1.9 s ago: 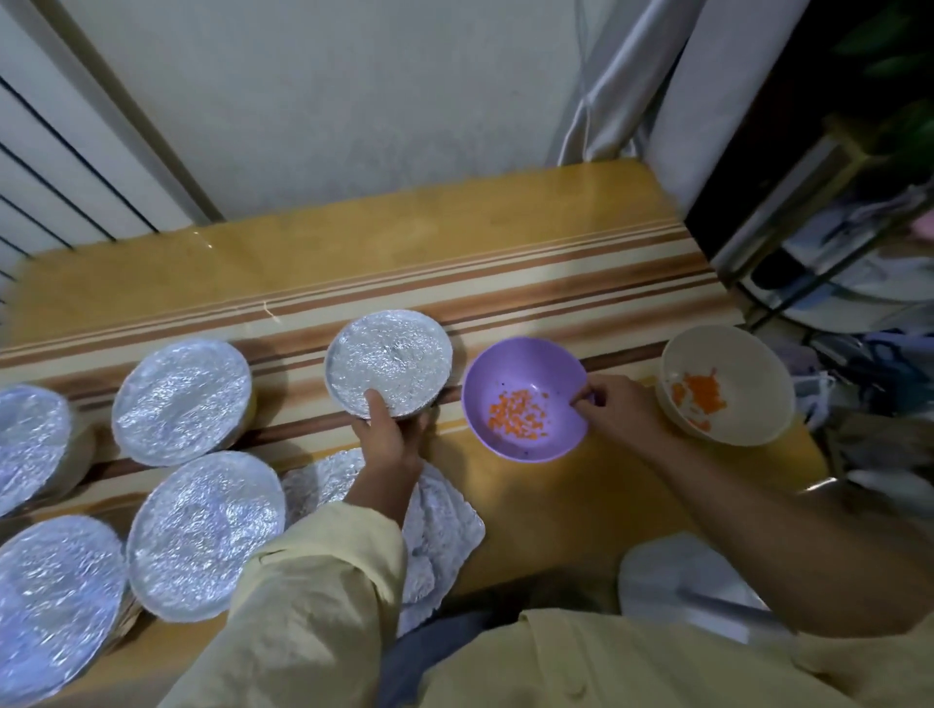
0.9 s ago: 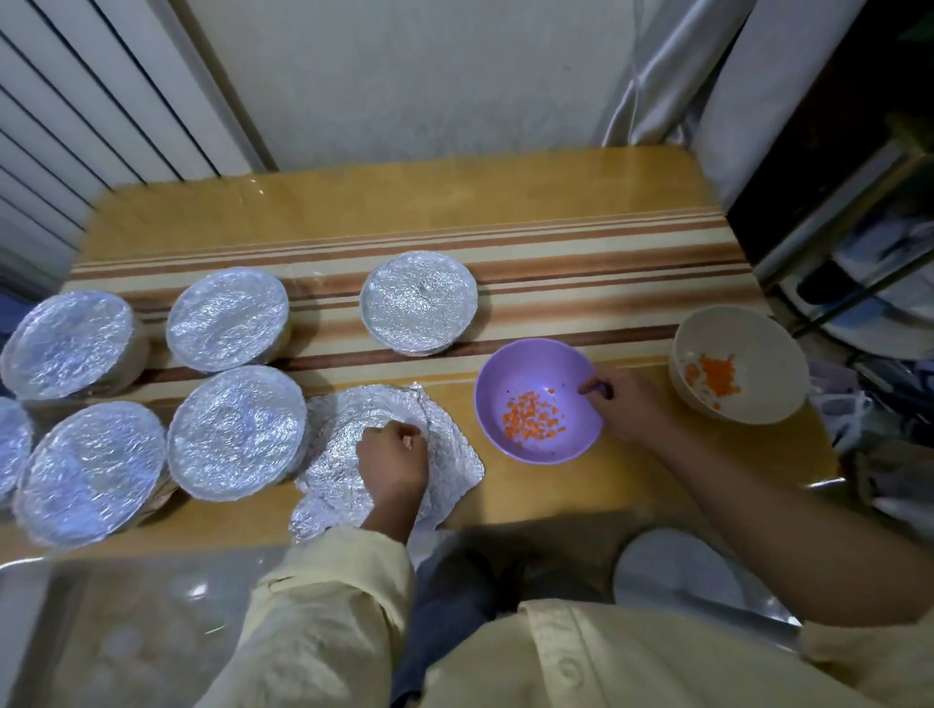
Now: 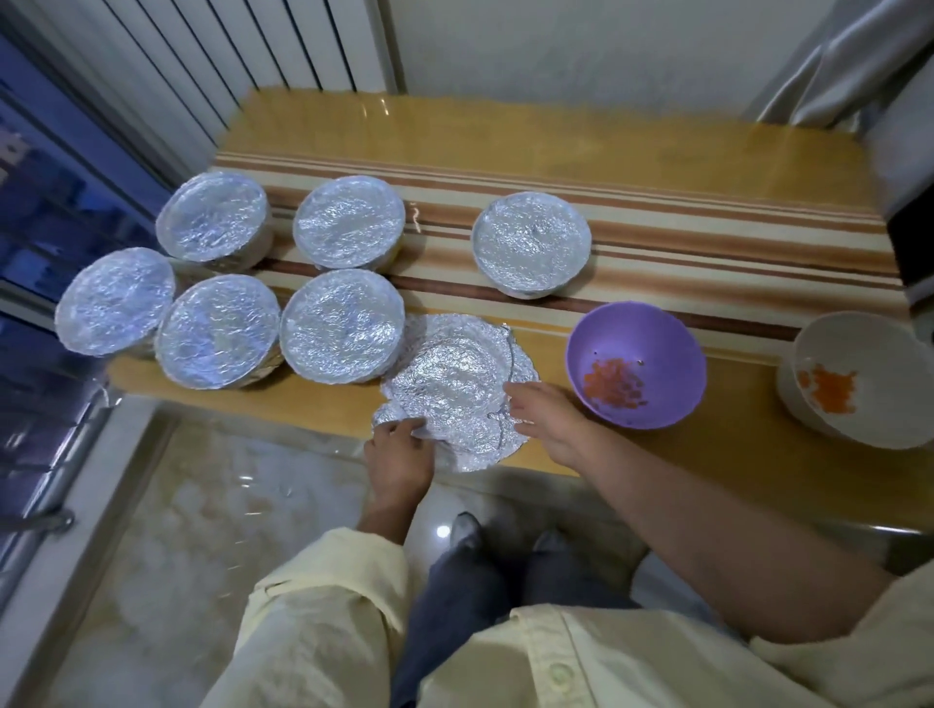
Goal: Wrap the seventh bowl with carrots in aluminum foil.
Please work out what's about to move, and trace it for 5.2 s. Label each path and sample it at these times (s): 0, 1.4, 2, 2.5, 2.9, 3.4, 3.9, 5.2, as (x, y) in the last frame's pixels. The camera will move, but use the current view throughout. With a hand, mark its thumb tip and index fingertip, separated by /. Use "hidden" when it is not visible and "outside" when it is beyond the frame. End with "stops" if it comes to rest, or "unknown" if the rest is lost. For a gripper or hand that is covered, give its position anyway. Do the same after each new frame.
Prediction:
purple bowl with diced carrots: (635, 365) hidden hidden hidden hidden hidden hidden (631, 388)
crinkled aluminum foil sheet: (450, 387) (633, 368) (633, 370) (636, 386) (637, 393) (633, 390) (642, 396) (630, 391)
left hand: (422, 442)/(422, 423) (576, 357)/(554, 380) (578, 359)/(557, 378) (581, 362)/(565, 383) (584, 373)/(557, 385) (566, 390)/(553, 396) (630, 384)/(610, 336) (602, 354)/(588, 326)
right hand: (497, 385)/(506, 393) (677, 369)/(687, 376) (690, 359)/(709, 384) (691, 377)/(716, 398) (709, 380)/(722, 406) (701, 375)/(706, 393) (704, 374)/(710, 387) (677, 356)/(687, 335)

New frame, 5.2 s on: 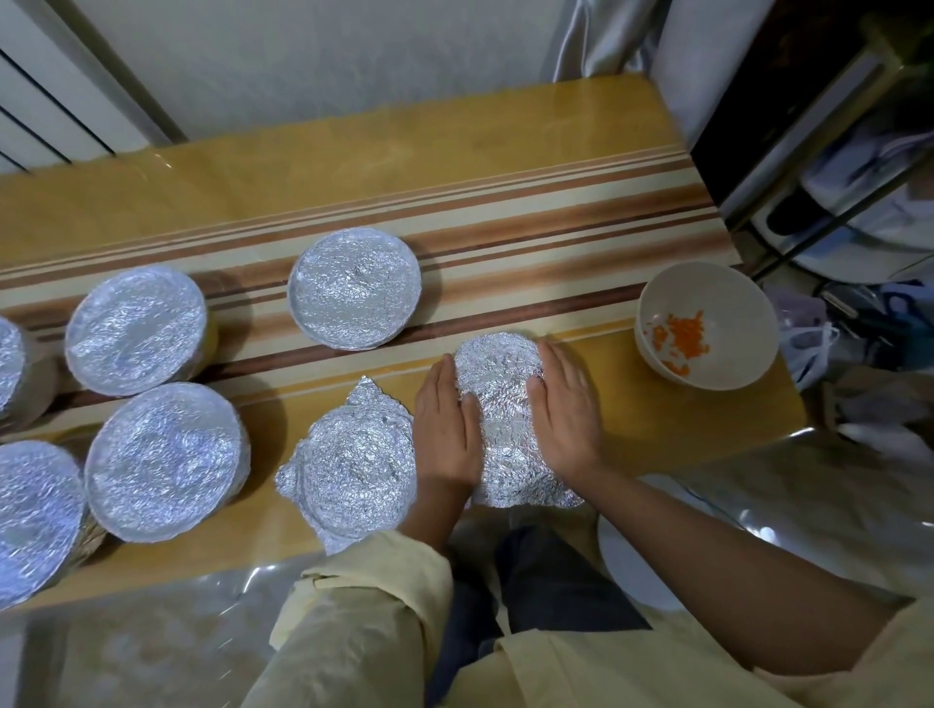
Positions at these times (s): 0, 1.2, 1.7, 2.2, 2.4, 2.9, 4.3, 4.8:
left hand: (464, 391)/(446, 359) (398, 397)/(439, 412) (466, 396)/(444, 356) (451, 395)/(443, 368) (455, 394)/(441, 371) (473, 393)/(448, 365) (448, 389)/(431, 364) (474, 397)/(452, 368)
right hand: (534, 371)/(541, 338) (589, 413)/(577, 423) (523, 373)/(533, 324) (534, 366)/(529, 340) (539, 362)/(530, 340) (546, 360)/(531, 343) (566, 366)/(553, 352) (546, 369)/(534, 341)

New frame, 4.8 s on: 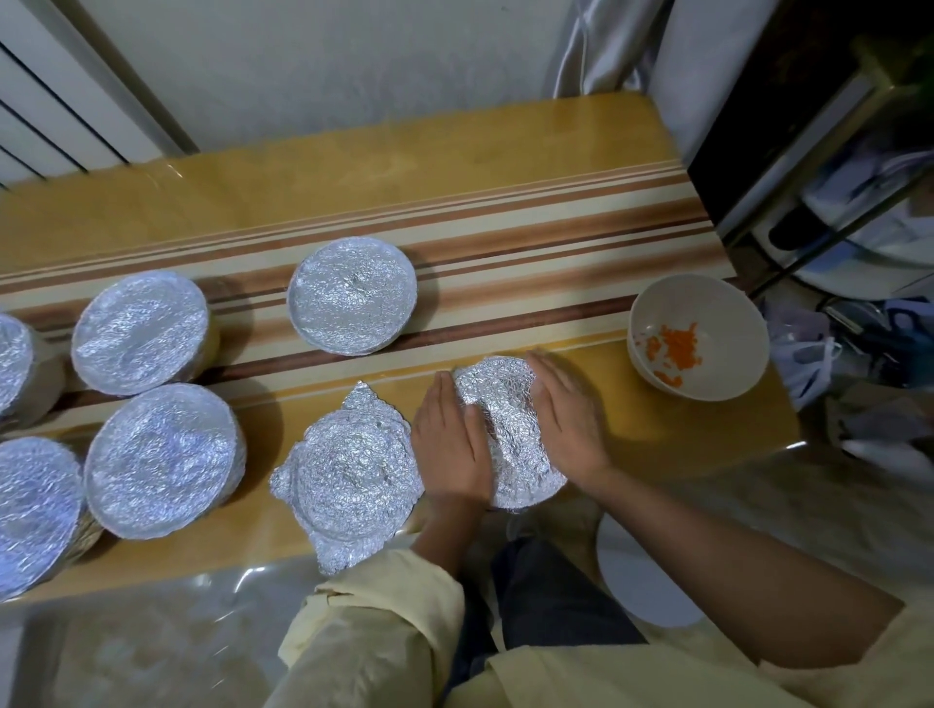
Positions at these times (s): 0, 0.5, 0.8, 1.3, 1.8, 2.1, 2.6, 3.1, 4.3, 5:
left hand: (465, 402)/(445, 374) (459, 405)/(444, 378) (444, 405)/(432, 375) (473, 409)/(443, 377) (466, 408)/(443, 375) (425, 419)/(436, 413) (443, 445)/(436, 456) (427, 426)/(421, 432) (444, 467)/(447, 488) (448, 449)/(446, 478)
right hand: (536, 376)/(526, 349) (541, 377)/(527, 349) (560, 386)/(550, 365) (533, 390)/(541, 345) (545, 377)/(552, 339) (574, 396)/(561, 377) (570, 401)/(559, 399) (524, 422)/(532, 393) (483, 507)/(484, 515) (488, 498)/(489, 505)

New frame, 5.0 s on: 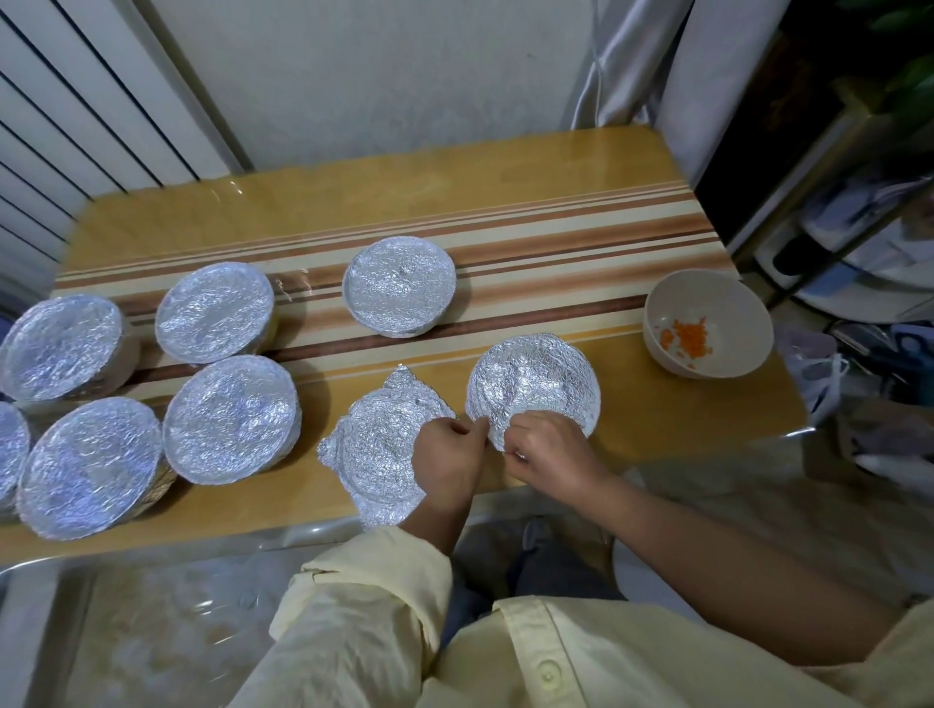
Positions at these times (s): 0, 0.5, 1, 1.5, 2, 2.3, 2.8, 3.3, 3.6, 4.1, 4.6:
left hand: (484, 414)/(482, 443) (493, 418)/(485, 449) (496, 426)/(488, 455) (492, 425)/(488, 453) (489, 431)/(494, 454) (497, 433)/(496, 460) (501, 427)/(498, 457) (495, 430)/(492, 456) (486, 417)/(483, 444) (487, 419)/(488, 431) (480, 407)/(474, 417)

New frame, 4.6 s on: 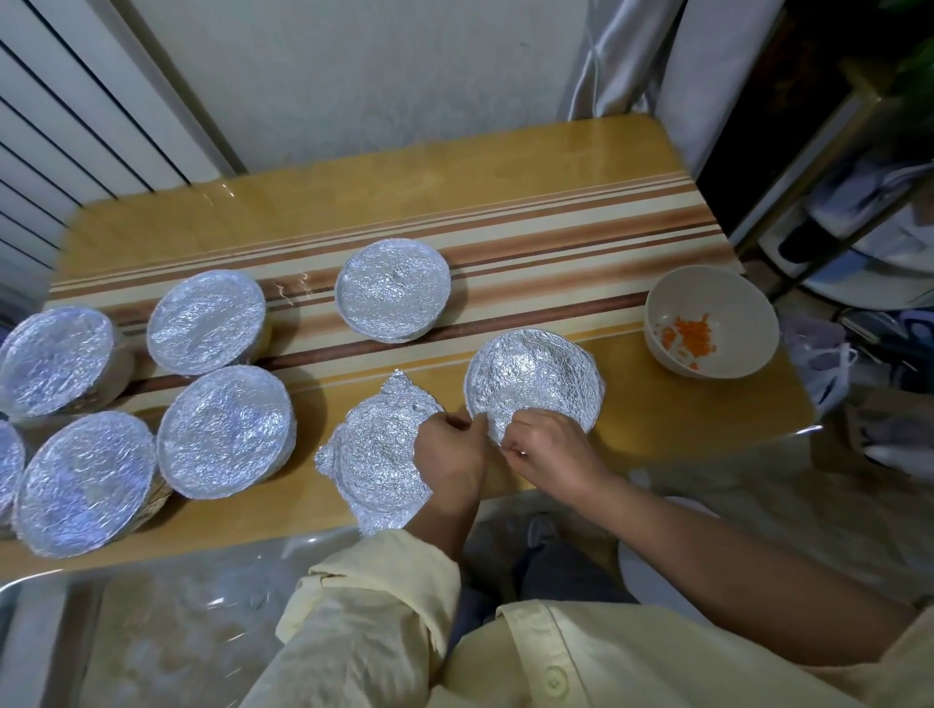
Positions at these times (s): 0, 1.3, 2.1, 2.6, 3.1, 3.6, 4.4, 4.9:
left hand: (477, 414)/(472, 423) (498, 411)/(494, 443) (501, 428)/(500, 452) (499, 424)/(497, 451) (500, 429)/(498, 452) (490, 420)/(488, 436) (507, 430)/(510, 449) (514, 428)/(520, 442)
right hand: (512, 457)/(515, 457) (521, 457)/(520, 454) (517, 455)/(515, 447) (524, 461)/(519, 453) (526, 453)/(522, 450) (529, 463)/(533, 447) (533, 458)/(533, 454) (530, 453)/(529, 449)

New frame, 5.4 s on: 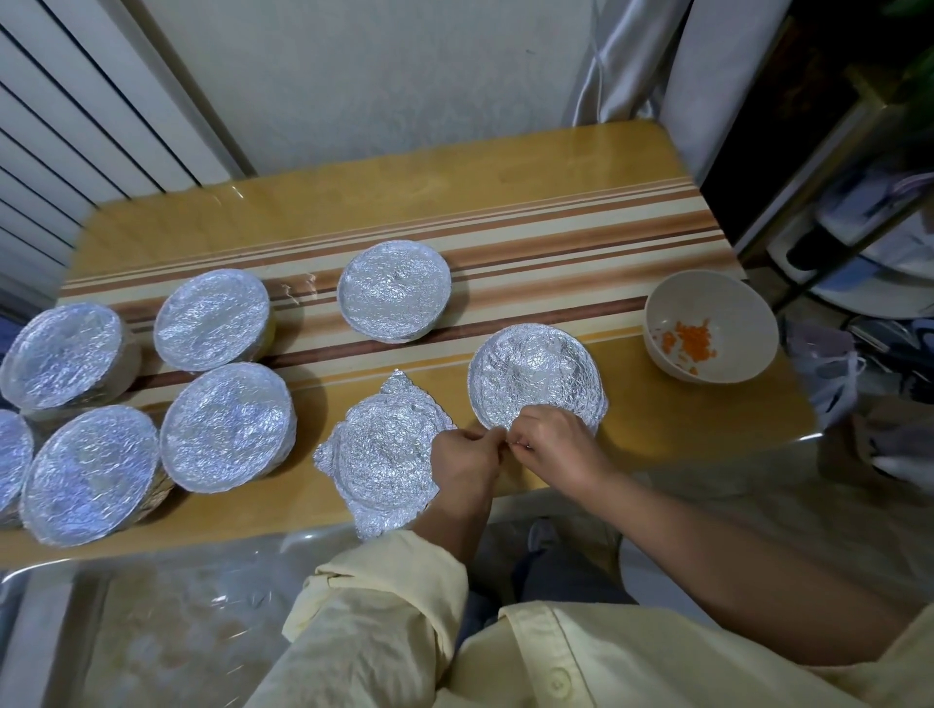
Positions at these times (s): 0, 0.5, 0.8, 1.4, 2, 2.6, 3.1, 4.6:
left hand: (512, 428)/(512, 438) (491, 404)/(488, 430) (504, 423)/(506, 443) (506, 424)/(506, 453) (493, 409)/(496, 437) (510, 425)/(512, 445) (499, 415)/(498, 433) (499, 419)/(512, 428)

